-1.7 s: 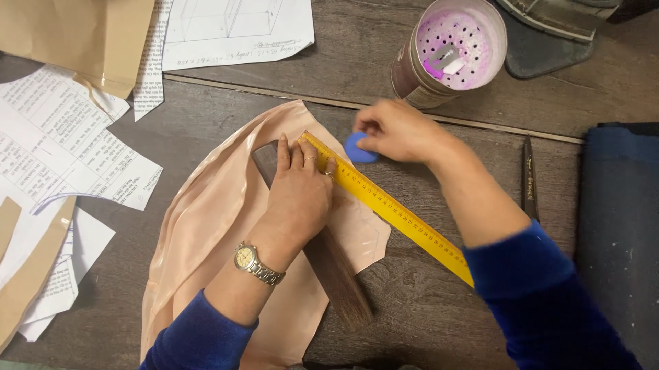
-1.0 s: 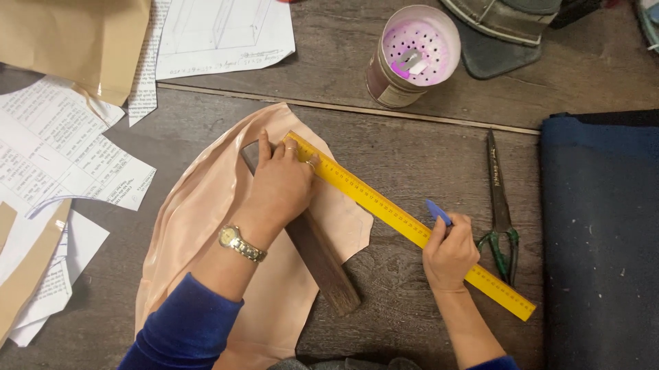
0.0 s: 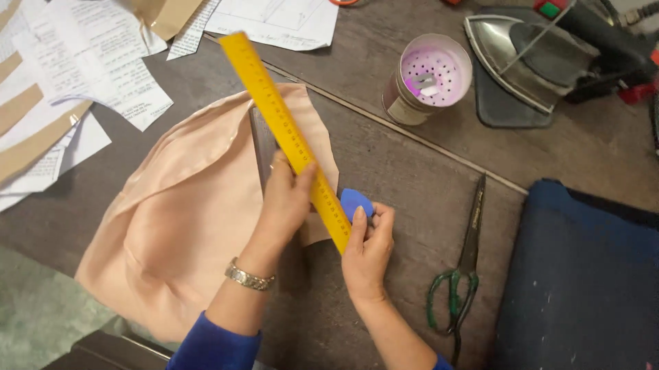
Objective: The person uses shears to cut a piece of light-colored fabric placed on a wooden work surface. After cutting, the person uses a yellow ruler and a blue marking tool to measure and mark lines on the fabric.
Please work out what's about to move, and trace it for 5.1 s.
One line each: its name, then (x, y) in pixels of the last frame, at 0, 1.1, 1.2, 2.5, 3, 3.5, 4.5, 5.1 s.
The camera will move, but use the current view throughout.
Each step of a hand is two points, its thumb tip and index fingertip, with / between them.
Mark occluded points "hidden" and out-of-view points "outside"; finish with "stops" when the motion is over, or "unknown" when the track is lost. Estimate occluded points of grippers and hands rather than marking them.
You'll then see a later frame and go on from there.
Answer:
yellow ruler: (297, 152) (329, 199) (328, 200) (328, 200) (329, 201) (330, 201) (344, 207) (344, 209)
blue tailor's chalk: (356, 205) (356, 127) (356, 127) (351, 136) (347, 129) (351, 150) stops
left hand: (308, 163)/(298, 155) (323, 174)/(315, 179) (323, 175)/(316, 180) (324, 189)/(311, 183) (326, 191)/(312, 181) (323, 187)/(310, 180) (336, 186)/(328, 191) (333, 189)/(329, 195)
right hand: (363, 212)/(364, 213) (361, 126)/(364, 120) (360, 126)/(363, 120) (353, 133)/(353, 125) (349, 126)/(347, 119) (351, 147)/(349, 139) stops

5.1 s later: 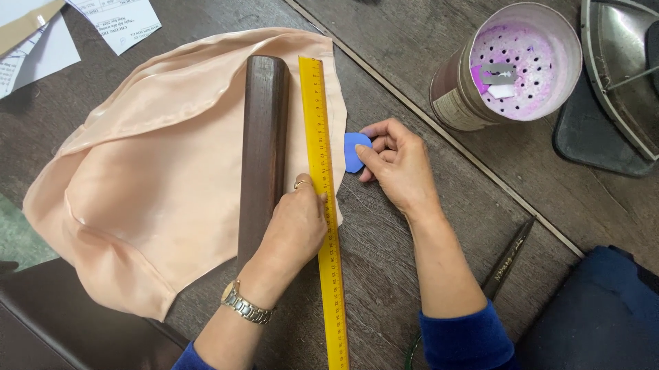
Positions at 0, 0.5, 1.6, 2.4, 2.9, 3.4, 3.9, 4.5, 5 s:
yellow ruler: (325, 221) (325, 221) (328, 230) (304, 217) (300, 219) (327, 244) (303, 211) (273, 131) (271, 72)
blue tailor's chalk: (356, 152) (356, 152) (354, 155) (357, 170) (372, 157) (322, 168) (287, 166) (374, 247) (357, 209)
left hand: (318, 194)/(313, 198) (318, 194)/(313, 199) (319, 198)/(313, 199) (298, 194)/(287, 180) (292, 191)/(284, 182) (329, 336)/(321, 330) (367, 328)/(363, 303) (262, 127)/(274, 114) (312, 204)/(310, 164)
right hand: (358, 149)/(361, 135) (358, 149)/(361, 135) (352, 150)/(356, 136) (359, 167)/(362, 151) (380, 160)/(385, 141) (331, 167)/(339, 155) (295, 166)/(307, 154) (379, 255)/(401, 226) (367, 228)/(381, 222)

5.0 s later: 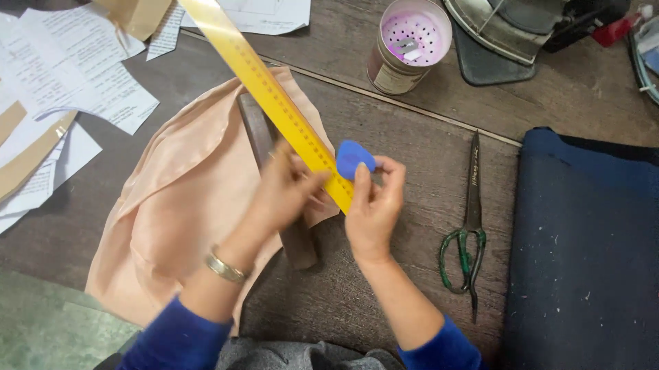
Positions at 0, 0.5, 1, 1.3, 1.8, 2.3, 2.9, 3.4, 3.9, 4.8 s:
yellow ruler: (265, 90) (302, 64) (315, 74) (320, 77) (321, 80) (321, 81) (320, 83) (320, 85) (320, 85) (340, 117)
blue tailor's chalk: (354, 160) (367, 162) (361, 160) (361, 160) (361, 161) (357, 161) (350, 162) (345, 158) (347, 171) (355, 130)
left hand: (323, 168)/(309, 147) (305, 151)/(304, 141) (312, 156)/(303, 137) (313, 157)/(303, 134) (315, 160)/(304, 135) (312, 159)/(302, 136) (309, 161)/(303, 137) (310, 162)/(303, 137) (309, 162)/(302, 137) (361, 197)/(352, 193)
right hand: (366, 168)/(374, 163) (374, 163)/(378, 161) (368, 160)/(372, 159) (368, 159)/(371, 159) (367, 160)/(371, 159) (364, 159)/(367, 158) (354, 159)/(357, 156) (348, 157)/(350, 153) (350, 172)/(350, 165) (364, 133)/(370, 129)

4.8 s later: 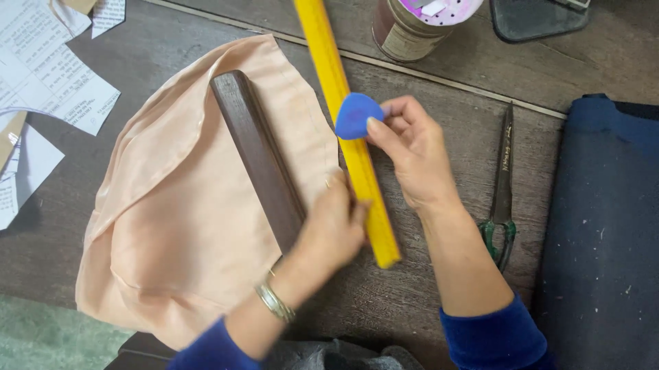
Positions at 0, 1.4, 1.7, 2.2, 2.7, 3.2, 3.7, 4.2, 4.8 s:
yellow ruler: (338, 101) (413, 273) stops
blue tailor's chalk: (357, 116) (346, 185) (367, 164) (364, 149) (359, 164) (358, 168) (352, 164) stops
left hand: (368, 200)/(357, 193) (379, 230)/(381, 225) (357, 223)/(360, 228) (356, 226)/(363, 230) (359, 227)/(367, 235) stops
right hand: (369, 121)/(376, 114) (356, 185)/(362, 181) (375, 164)/(381, 158) (371, 146)/(376, 143) (364, 159)/(365, 156) (364, 160)/(363, 159) (354, 157)/(353, 157) (345, 159)/(345, 158) (341, 159)/(341, 158)

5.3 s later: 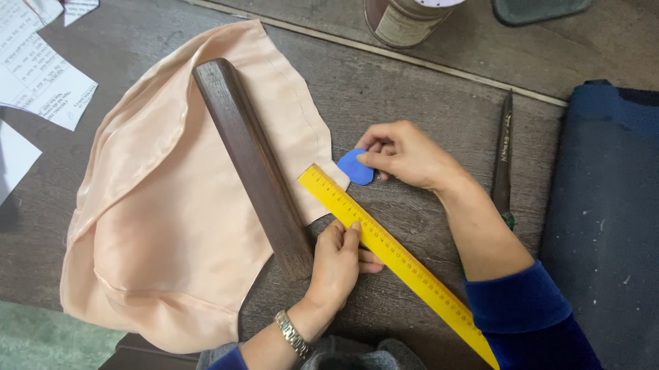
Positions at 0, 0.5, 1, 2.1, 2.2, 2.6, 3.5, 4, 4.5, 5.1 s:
yellow ruler: (412, 273) (219, 236) (337, 253) (246, 285) (220, 287) (222, 269) (255, 238) (242, 251) (252, 239) (262, 224)
blue tailor's chalk: (356, 166) (369, 146) (353, 178) (359, 222) (361, 222) (357, 218) (357, 221) (362, 221) (355, 220) (355, 216)
dark wooden bar weight: (253, 170) (253, 170) (253, 170) (253, 170) (253, 170) (253, 170) (253, 170) (253, 170) (253, 170) (266, 177)
left hand: (356, 225)/(366, 231) (136, 213)/(193, 198) (333, 238)/(317, 225) (311, 208)/(295, 176) (317, 202)/(307, 166) (328, 199)/(319, 165) (337, 199)/(324, 158) (337, 195)/(321, 153) (339, 190)/(316, 150) (299, 194)/(242, 168)
right hand: (358, 159)/(358, 157) (380, 144)/(385, 142) (374, 176)/(372, 166) (368, 222)/(365, 221) (369, 220)/(367, 219) (368, 215)/(366, 212) (367, 218)/(365, 215) (370, 218)/(367, 216) (364, 217)/(359, 214) (364, 212)/(358, 208)

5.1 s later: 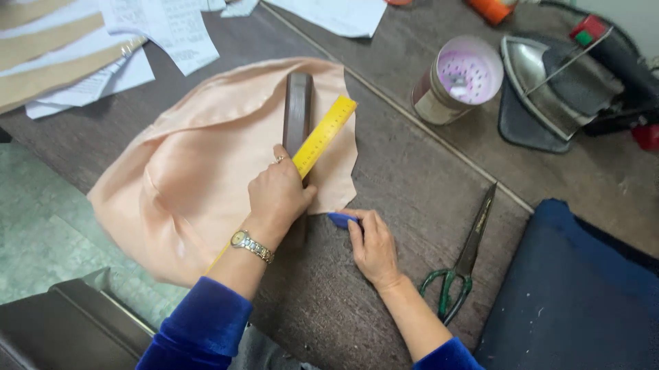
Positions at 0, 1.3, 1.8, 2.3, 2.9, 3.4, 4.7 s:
yellow ruler: (270, 198) (139, 153) (245, 281) (251, 279) stops
blue tailor's chalk: (343, 220) (344, 223) (345, 220) (346, 219) (346, 219) (344, 221) (358, 208)
dark wooden bar weight: (295, 159) (162, 91) (188, 93) stops
left hand: (308, 188)/(277, 152) (175, 115)/(150, 104) (295, 242)/(294, 212) (299, 242)/(300, 214) stops
right hand: (351, 219)/(348, 216) (353, 226)/(345, 214) (355, 223)/(349, 212) (354, 220)/(351, 216) (354, 219)/(351, 218) (353, 220)/(350, 218) (367, 208)/(371, 202)

